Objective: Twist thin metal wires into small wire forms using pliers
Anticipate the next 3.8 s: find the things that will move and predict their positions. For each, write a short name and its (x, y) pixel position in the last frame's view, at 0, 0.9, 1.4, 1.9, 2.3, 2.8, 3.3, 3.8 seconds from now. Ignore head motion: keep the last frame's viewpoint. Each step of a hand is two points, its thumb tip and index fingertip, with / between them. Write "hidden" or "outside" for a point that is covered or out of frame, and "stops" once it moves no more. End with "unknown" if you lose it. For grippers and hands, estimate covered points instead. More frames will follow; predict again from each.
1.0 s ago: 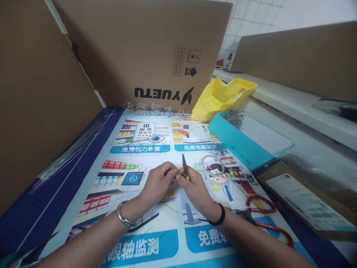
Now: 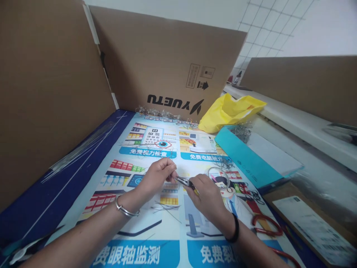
yellow-handled needle-nose pliers: (189, 184) (189, 188) (192, 185) (193, 181) (193, 182) (192, 181) (191, 186) (190, 192)
thin bent metal wire: (176, 176) (176, 185) (179, 182) (180, 175) (180, 172) (179, 171) (179, 184) (178, 189)
left hand: (177, 165)/(176, 172) (181, 173)/(177, 178) (183, 172)/(178, 177) (180, 167)/(175, 170) (177, 169)/(175, 172) (178, 167)/(175, 170) (182, 175)/(176, 178) (184, 181)/(177, 181)
right hand: (187, 186)/(190, 187) (194, 185)/(196, 189) (198, 182)/(198, 185) (195, 181)/(197, 183) (189, 184)/(194, 186) (190, 184)/(194, 187) (193, 186)/(194, 187) (191, 192)/(196, 193)

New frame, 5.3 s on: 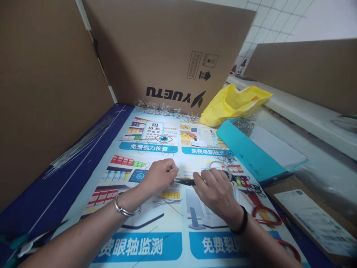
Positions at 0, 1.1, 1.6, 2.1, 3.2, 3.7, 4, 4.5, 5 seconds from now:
yellow-handled needle-nose pliers: (190, 182) (189, 183) (189, 184) (186, 186) (194, 176) (194, 178) (194, 178) (200, 172) (199, 172)
thin bent metal wire: (176, 179) (177, 180) (179, 180) (178, 181) (181, 177) (185, 182) (185, 182) (175, 165) (173, 168)
left hand: (176, 171)/(176, 176) (176, 170)/(174, 177) (180, 173)/(178, 177) (179, 175)/(177, 179) (177, 172)/(177, 178) (181, 179)/(180, 186) (183, 182)/(182, 188) (172, 163)/(170, 169) (154, 161)/(153, 165)
right hand: (196, 181)/(194, 176) (196, 180)/(195, 178) (194, 184)/(196, 188) (191, 186)/(194, 188) (190, 181)/(190, 184) (186, 185)/(187, 186) (186, 185)/(188, 188) (192, 175)/(192, 177) (191, 177)/(192, 181)

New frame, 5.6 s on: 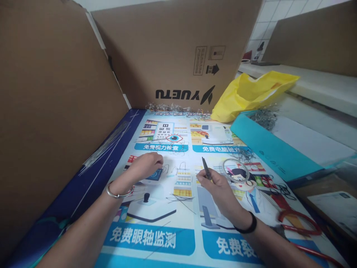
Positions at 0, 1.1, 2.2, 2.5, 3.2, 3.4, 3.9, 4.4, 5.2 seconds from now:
yellow-handled needle-nose pliers: (208, 172) (205, 174) (204, 175) (203, 175) (203, 176) (201, 179) (200, 181) stops
thin bent metal wire: (166, 168) (163, 166) (194, 183) (194, 183) (187, 169) (184, 170) stops
left hand: (160, 164)/(160, 168) (157, 162)/(159, 168) (197, 182)/(193, 182) (195, 178)/(192, 183) (187, 169)/(183, 172) (184, 165)/(180, 169) (185, 167)/(180, 170) stops
right hand: (200, 176)/(200, 180) (197, 178)/(198, 181) (196, 181)/(198, 183) (196, 181)/(197, 184) (203, 178)/(203, 177) stops

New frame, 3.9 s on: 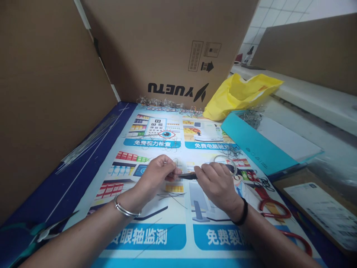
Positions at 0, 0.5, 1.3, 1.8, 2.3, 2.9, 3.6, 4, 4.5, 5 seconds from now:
left hand: (179, 163)/(174, 166) (177, 164)/(173, 166) (178, 165)/(173, 167) (179, 162)/(174, 165) (179, 166)/(177, 169) (179, 166)/(178, 168) (173, 158)/(171, 162) (175, 162)/(173, 163) stops
right hand: (198, 173)/(196, 170) (198, 174)/(195, 170) (198, 174)/(195, 171) (196, 175)/(198, 177) (193, 183)/(198, 186) (193, 182)/(197, 183) (187, 181)/(194, 187) (185, 182)/(189, 194) (184, 181)/(185, 193) (185, 181)/(185, 193)

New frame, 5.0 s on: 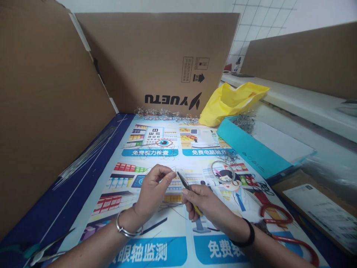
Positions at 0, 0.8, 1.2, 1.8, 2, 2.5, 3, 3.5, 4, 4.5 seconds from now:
left hand: (173, 173)/(171, 175) (172, 173)/(173, 180) (166, 168)/(166, 174) (172, 175)/(174, 179) (172, 175)/(174, 179) (172, 174)/(171, 182) (172, 174)/(171, 183) (172, 174)/(170, 184) (172, 174)/(174, 182) (172, 175)/(174, 182)
right hand: (182, 190)/(184, 202) (181, 193)/(186, 206) (180, 197)/(188, 208) (177, 191)/(180, 206) (177, 191)/(180, 206) (178, 190)/(181, 205) (179, 189)/(183, 204) (179, 190)/(182, 205) (179, 193)/(182, 205) (181, 197)/(190, 206)

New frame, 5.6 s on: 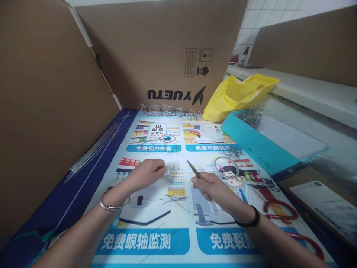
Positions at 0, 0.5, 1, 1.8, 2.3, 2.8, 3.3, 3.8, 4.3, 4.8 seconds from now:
yellow-handled needle-nose pliers: (197, 173) (198, 171) (198, 171) (197, 173) (189, 181) (193, 176) (190, 183) (186, 187) stops
thin bent metal wire: hidden hidden (160, 167) (163, 163) (179, 174) (187, 179) (177, 167) stops
left hand: (164, 169)/(162, 177) (165, 169)/(164, 173) (156, 166)/(155, 168) (162, 161)/(165, 158) (179, 174)/(180, 177) (185, 178)/(189, 181) (173, 170)/(174, 172) (173, 174)/(176, 174) stops
right hand: (192, 178)/(197, 188) (195, 175)/(197, 184) (194, 175)/(196, 184) (192, 178)/(195, 187) (182, 190)/(187, 189) (187, 183)/(190, 188) (188, 185)/(186, 201) (184, 191)/(182, 208) (183, 191)/(183, 207) (183, 192)/(190, 206)

